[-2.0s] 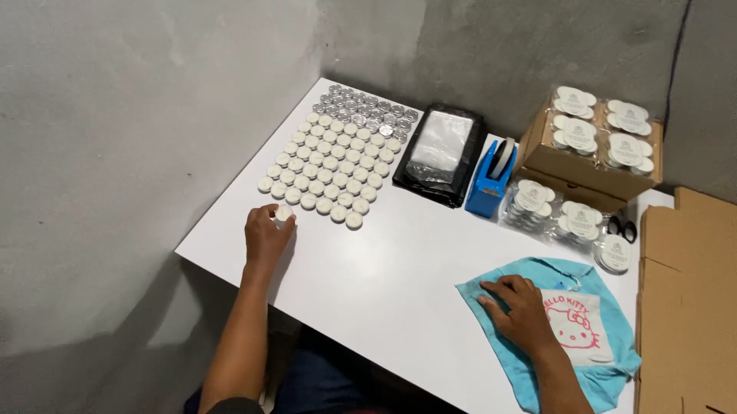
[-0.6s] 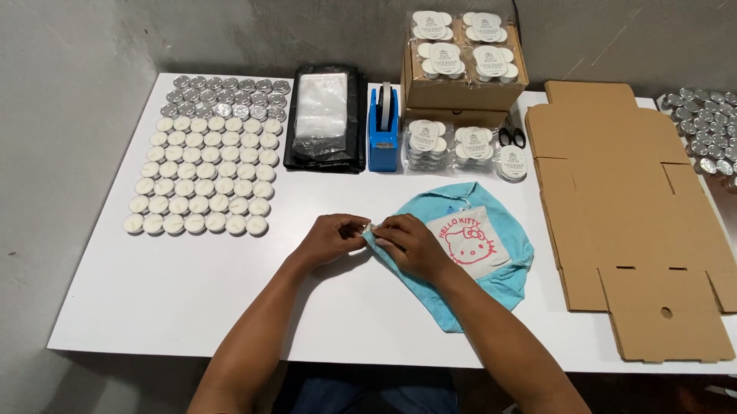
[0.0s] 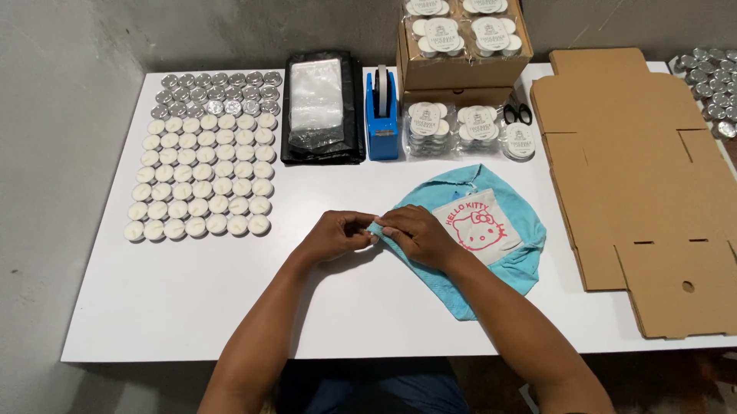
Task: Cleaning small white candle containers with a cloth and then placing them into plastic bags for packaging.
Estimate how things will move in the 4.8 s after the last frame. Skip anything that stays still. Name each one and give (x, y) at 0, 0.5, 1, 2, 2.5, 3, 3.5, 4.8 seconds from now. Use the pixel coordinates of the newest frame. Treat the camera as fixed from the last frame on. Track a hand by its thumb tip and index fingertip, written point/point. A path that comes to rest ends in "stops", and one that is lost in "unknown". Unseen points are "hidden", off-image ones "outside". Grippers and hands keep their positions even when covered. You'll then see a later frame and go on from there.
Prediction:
white tealight candle: (371, 235) (380, 229) (378, 221) (386, 229) (381, 225) (380, 224) (383, 232) (384, 235)
left hand: (372, 244)/(378, 219) (375, 237)/(377, 206) (375, 219)/(376, 210) (394, 233)/(395, 215) (375, 225)/(380, 209) (384, 224)/(385, 208) (384, 232)/(387, 216) (389, 239)/(392, 222)
right hand: (381, 228)/(375, 225) (392, 221)/(381, 215) (396, 224)/(386, 215) (397, 219)/(388, 211) (391, 232)/(386, 219) (387, 228)/(384, 217) (395, 223)/(386, 215) (393, 227)/(384, 214)

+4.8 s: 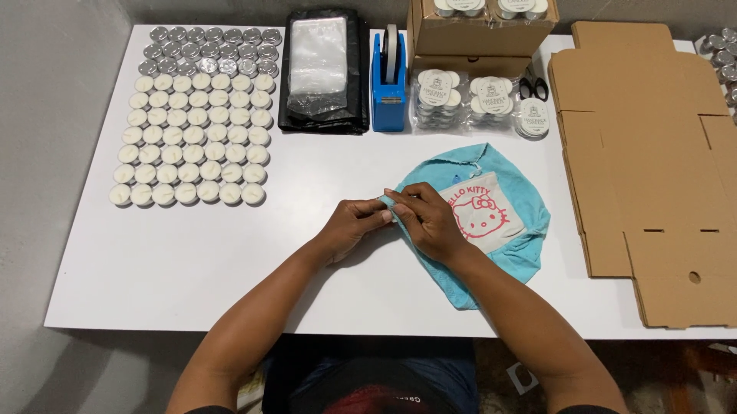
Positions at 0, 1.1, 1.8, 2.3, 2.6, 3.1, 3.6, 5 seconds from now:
white tealight candle: (388, 210) (384, 198) (394, 151) stops
white tealight candle: (253, 194) (253, 194) (253, 194) (253, 194) (253, 194) (251, 194) (253, 193) (388, 187)
turquoise Hello Kitty cloth: (474, 222) (476, 222) (503, 218) (501, 217) (502, 215) (503, 217) (502, 217) (494, 217)
left hand: (394, 215)/(397, 197) (385, 202)/(387, 184) (395, 162)/(388, 128) (389, 169)/(383, 137) (356, 193)/(350, 165) (265, 200)/(246, 183) (263, 198)/(243, 189) (388, 199)/(383, 181)
right hand: (399, 202)/(390, 188) (396, 205)/(390, 186) (430, 180)/(428, 174) (429, 179)/(427, 175) (429, 180)/(428, 175) (430, 181)/(428, 175) (431, 179)/(427, 175) (412, 187)/(404, 184)

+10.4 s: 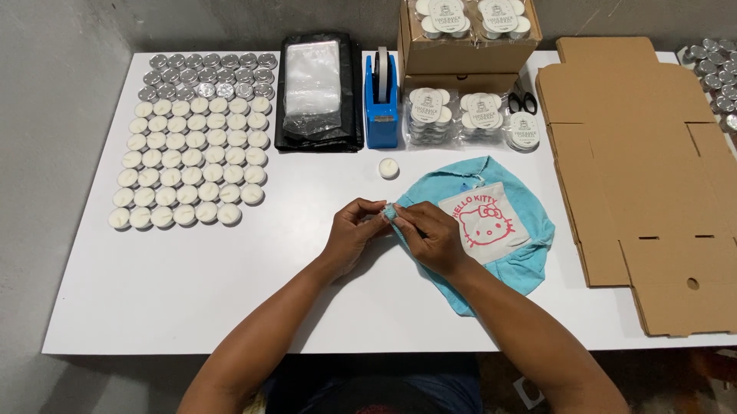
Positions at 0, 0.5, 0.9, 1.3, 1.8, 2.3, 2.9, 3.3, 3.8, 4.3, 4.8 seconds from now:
white tealight candle: (386, 213) (391, 219) (378, 201) (364, 166) stops
white tealight candle: (229, 214) (229, 214) (229, 214) (229, 214) (229, 214) (229, 214) (228, 210) (229, 210) (248, 197) (349, 176) (376, 202)
left hand: (390, 215)/(386, 207) (390, 218)/(392, 203) (378, 205)/(371, 185) (366, 177)/(359, 152) (368, 180)/(360, 153) (318, 216)/(316, 200) (238, 215)/(215, 200) (238, 215)/(220, 202) (257, 204)/(239, 186) (352, 187)/(343, 163) (376, 213)/(371, 190)
right hand: (395, 215)/(391, 208) (404, 208)/(397, 202) (404, 211)/(398, 207) (414, 203)/(409, 200) (414, 202)/(408, 201) (411, 203)/(405, 203) (410, 207)/(405, 203) (408, 207)/(404, 203) (408, 202)/(403, 204) (406, 204)/(400, 202) (411, 200)/(403, 198)

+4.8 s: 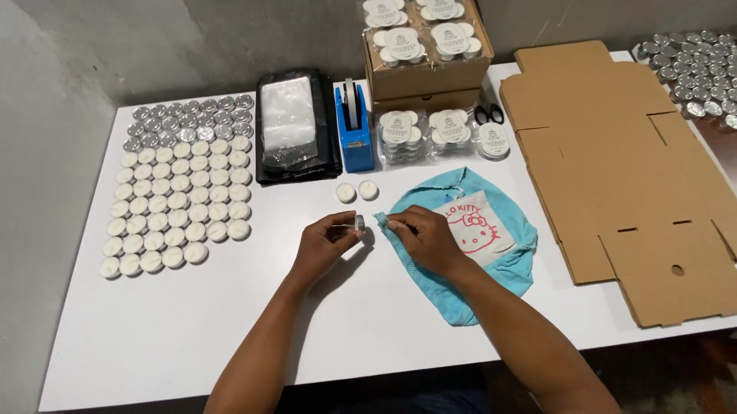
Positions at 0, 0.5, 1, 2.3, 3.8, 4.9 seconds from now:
white tealight candle: (359, 225) (366, 237) (375, 239) (375, 238) (378, 239) (319, 194)
left hand: (361, 236)/(353, 214) (372, 248)/(371, 224) (373, 246)/(369, 217) (384, 238)/(383, 223) (387, 238)/(386, 223) (323, 205)/(310, 179)
right hand: (392, 220)/(384, 219) (372, 233)/(368, 231) (385, 223)/(377, 225) (382, 225)/(375, 222) (385, 226)/(378, 222) (391, 220)/(383, 219)

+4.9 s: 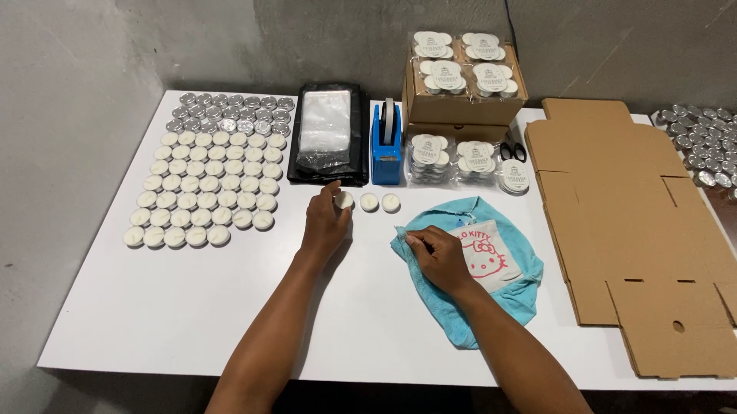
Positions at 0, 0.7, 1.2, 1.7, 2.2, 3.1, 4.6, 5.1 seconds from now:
white tealight candle: (218, 236) (218, 236) (218, 232) (219, 231) (221, 234) (326, 206) (385, 246) (388, 253)
left hand: (345, 210)/(338, 184) (312, 209)/(304, 194) (229, 233)/(210, 221) (228, 237)/(210, 232) (230, 240)/(212, 231) (331, 217)/(324, 193) (388, 257)/(389, 239) (385, 263)/(382, 235)
right hand: (410, 235)/(402, 233) (409, 240)/(406, 236) (410, 239)/(406, 235) (409, 240)/(405, 234) (408, 241)/(404, 236) (414, 231)/(406, 230) (397, 243)/(391, 240) (401, 239)/(391, 238)

